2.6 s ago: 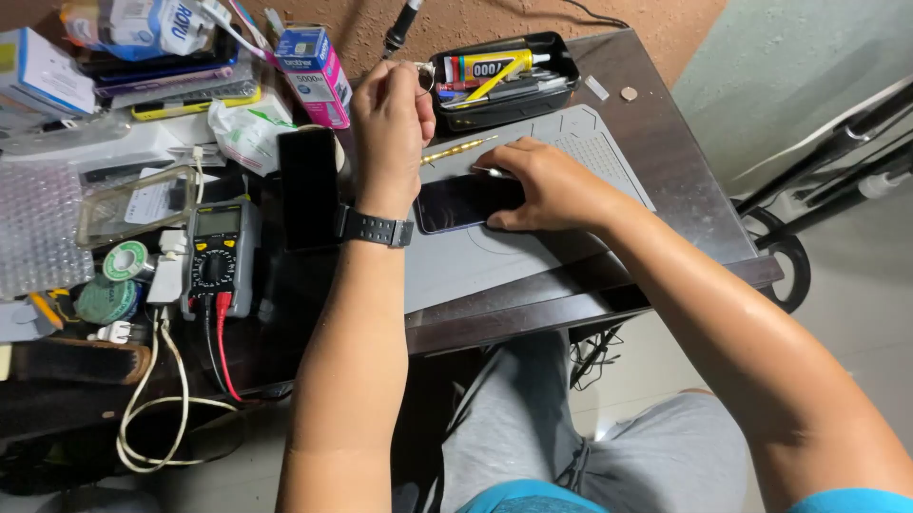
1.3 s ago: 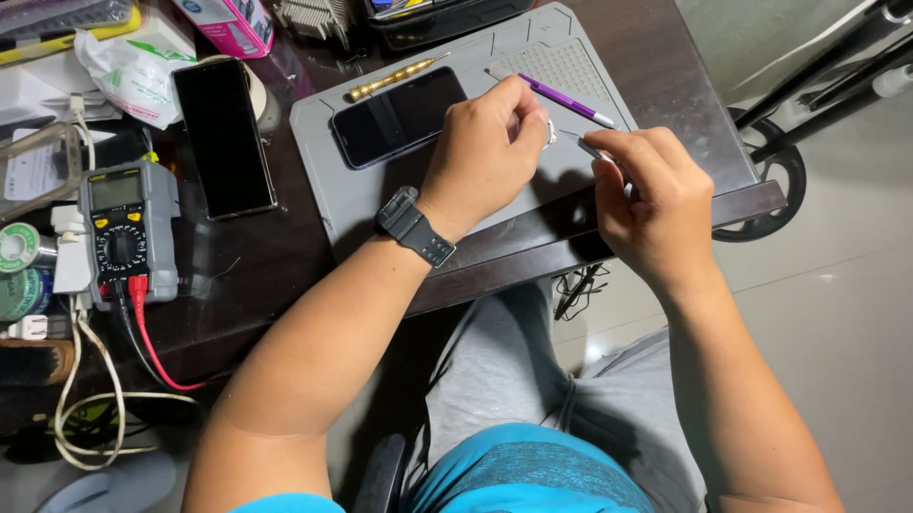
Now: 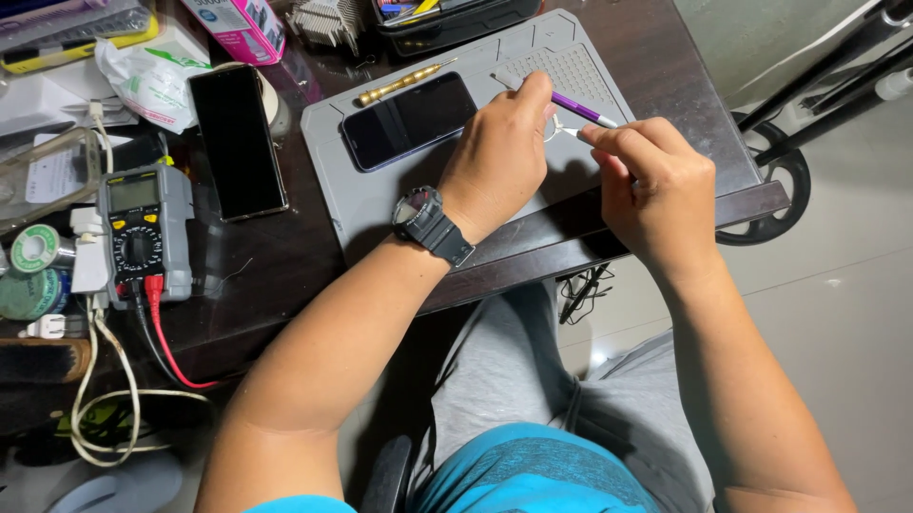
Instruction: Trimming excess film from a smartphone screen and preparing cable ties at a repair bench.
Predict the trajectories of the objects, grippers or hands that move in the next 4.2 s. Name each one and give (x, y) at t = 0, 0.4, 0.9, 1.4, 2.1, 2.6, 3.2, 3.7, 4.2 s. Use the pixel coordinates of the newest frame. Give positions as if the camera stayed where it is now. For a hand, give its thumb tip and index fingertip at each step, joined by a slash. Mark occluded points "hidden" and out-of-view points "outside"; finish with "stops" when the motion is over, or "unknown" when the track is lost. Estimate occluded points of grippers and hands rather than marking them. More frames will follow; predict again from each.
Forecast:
silver craft knife: (582, 134) (606, 127) (563, 143) (559, 145) (572, 143) (559, 145) (597, 132) (570, 145) (563, 141)
clear suction cup with metal ring: (553, 127) (542, 109) (539, 123) (538, 131) (530, 127) (535, 132) stops
left hand: (548, 110)/(539, 115) (532, 94)/(519, 87) (534, 94)/(521, 104) (533, 98)/(524, 109) (527, 89)/(515, 109) (535, 95)/(523, 112) (534, 95)/(524, 110) (540, 89)/(519, 105) (544, 89)/(519, 110)
right hand: (619, 148)/(587, 140) (639, 150)/(604, 126) (598, 158)/(572, 145) (592, 153)/(563, 143) (596, 159)/(577, 152) (585, 159)/(567, 156) (614, 153)/(602, 157) (599, 160)/(580, 159) (595, 156)/(576, 154)

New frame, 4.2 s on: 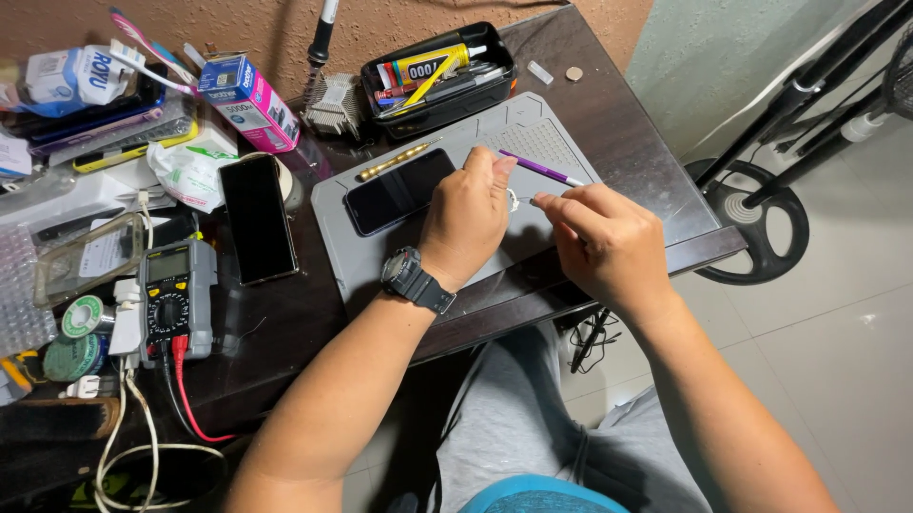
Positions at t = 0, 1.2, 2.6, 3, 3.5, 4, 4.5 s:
left hand: (513, 160)/(496, 177) (502, 151)/(489, 180) (504, 151)/(495, 182) (507, 154)/(495, 187) (509, 155)/(498, 190) (498, 148)/(492, 186) (507, 154)/(497, 189)

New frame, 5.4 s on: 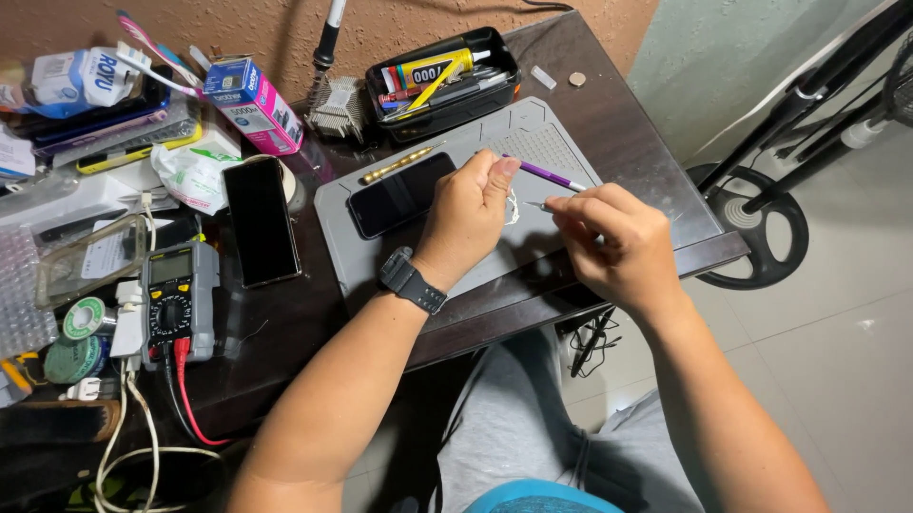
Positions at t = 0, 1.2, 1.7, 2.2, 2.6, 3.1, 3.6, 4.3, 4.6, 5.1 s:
silver craft knife: (546, 208) (575, 173) (523, 171) (544, 187) (532, 206) (546, 198) hidden hidden hidden hidden
clear suction cup with metal ring: (512, 207) (502, 197) (491, 194) (490, 186) (496, 198) (533, 203) (534, 202) (539, 210) (543, 209) (546, 211)
left hand: (512, 160)/(501, 193) (538, 187)/(543, 180) (544, 177)/(538, 185) (476, 133)/(513, 147) (497, 147)/(527, 156) (536, 182)/(542, 181) (530, 189)/(531, 193) (533, 186)/(536, 195) (541, 192)/(542, 198) (540, 212)/(545, 210)
right hand: (562, 215)/(545, 215) (586, 181)/(569, 171) (541, 196)/(540, 199) (556, 197)/(560, 201) (547, 198)/(544, 179) (544, 208)/(545, 201) (549, 210)/(545, 206) (550, 214)/(544, 216) stops

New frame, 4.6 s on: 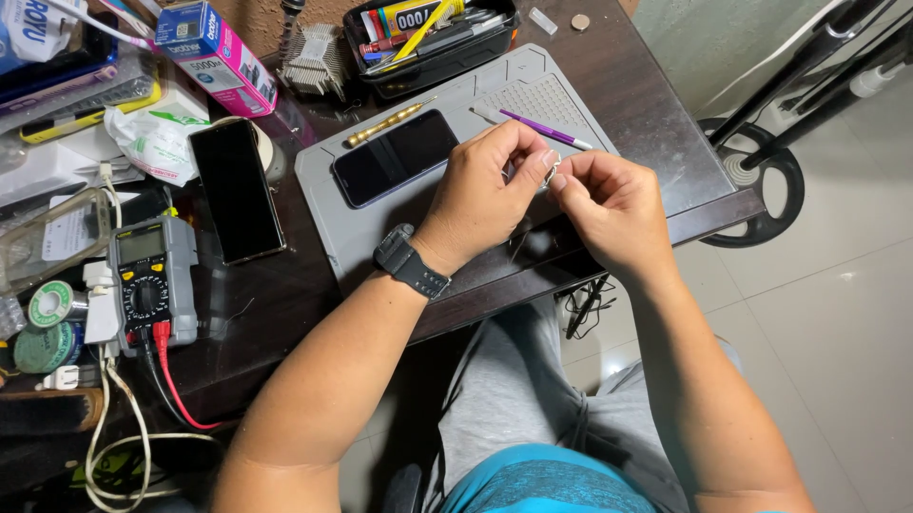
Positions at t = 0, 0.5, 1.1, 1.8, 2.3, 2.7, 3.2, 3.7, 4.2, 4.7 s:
left hand: (546, 151)/(546, 157) (544, 174)/(549, 171) (547, 170)/(550, 175) (547, 172)/(553, 165) (539, 173)/(547, 172) (538, 159)/(551, 148) (548, 161)/(554, 142) stops
right hand: (553, 180)/(548, 177) (559, 178)/(554, 176) (560, 179)/(557, 177) (563, 176)/(560, 181) (557, 186)/(558, 188) (568, 168)/(558, 156) (567, 173)/(564, 169) stops

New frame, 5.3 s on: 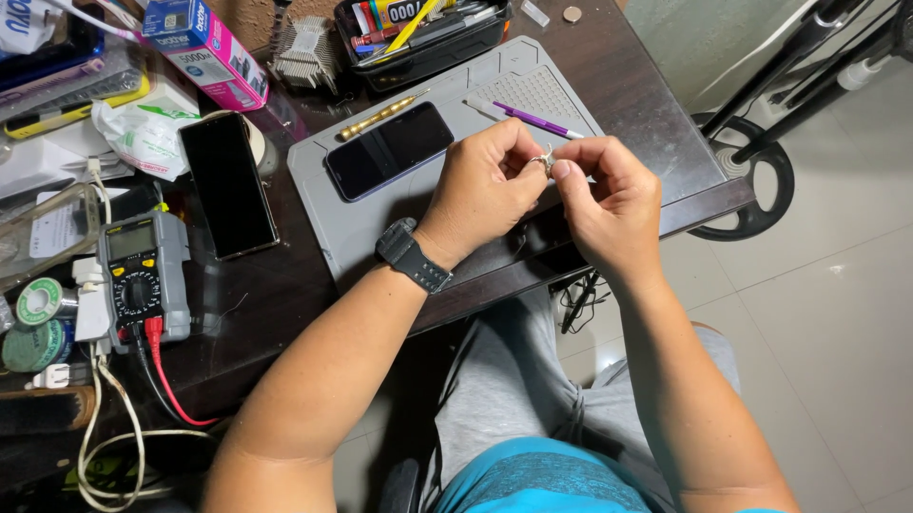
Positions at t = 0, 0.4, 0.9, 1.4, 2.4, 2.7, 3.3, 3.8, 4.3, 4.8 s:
silver craft knife: hidden hidden hidden hidden (544, 160) hidden hidden hidden hidden (558, 173)
clear suction cup with metal ring: (542, 164) (543, 164) (538, 163) (540, 171) (539, 188) (535, 179) (557, 177) (543, 157) (560, 175) (531, 141)
left hand: (533, 164)/(541, 163) (542, 166)/(553, 162) (531, 160)/(535, 159) (540, 166)/(531, 173) (530, 176)/(532, 183) (533, 164)/(543, 168) (565, 153)/(572, 157) (545, 130)/(549, 131) (566, 159)/(569, 151) (523, 114)/(514, 131)
right hand: (566, 160)/(560, 151) (562, 159)/(563, 148) (553, 161)/(554, 145) (553, 161)/(548, 156) (550, 181)/(547, 176) (553, 178)/(543, 176) (581, 163)/(577, 163) (564, 162)/(567, 140) (572, 161)/(589, 162) (579, 157)/(585, 153)

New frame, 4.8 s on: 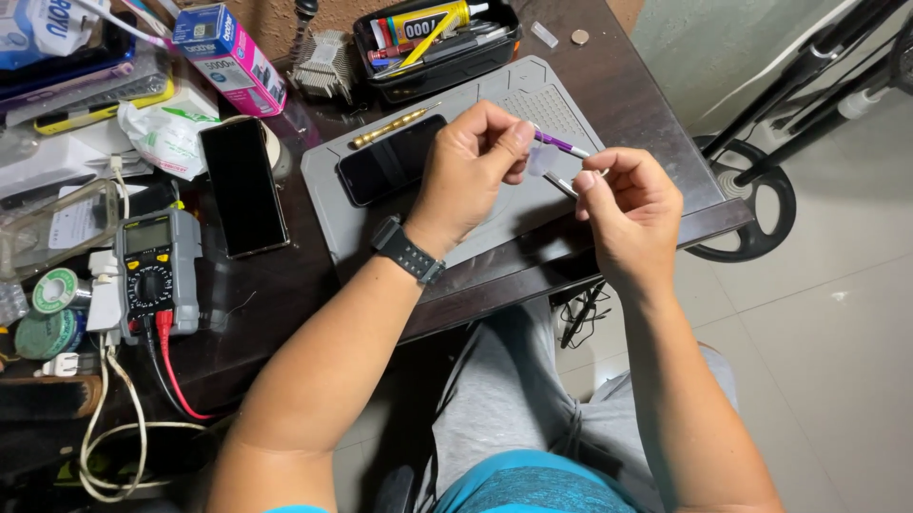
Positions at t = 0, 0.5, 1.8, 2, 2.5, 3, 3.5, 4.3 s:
clear suction cup with metal ring: (536, 154) hidden (552, 147) (554, 155) (564, 140) (570, 141) (567, 146) (558, 146)
left hand: (530, 128)/(521, 144) (547, 152)/(551, 150) (545, 133)/(548, 122) (551, 140)/(553, 131) (545, 142)/(551, 155) (556, 156)/(562, 157) (542, 158)/(554, 164) (547, 154)/(552, 154)
right hand: (583, 171)/(589, 168) (514, 101)/(537, 135) (550, 170)/(569, 117) (554, 160)/(558, 137) (572, 146)/(585, 120) (579, 139)/(591, 116) (575, 147)/(583, 145) (564, 160)/(567, 161)

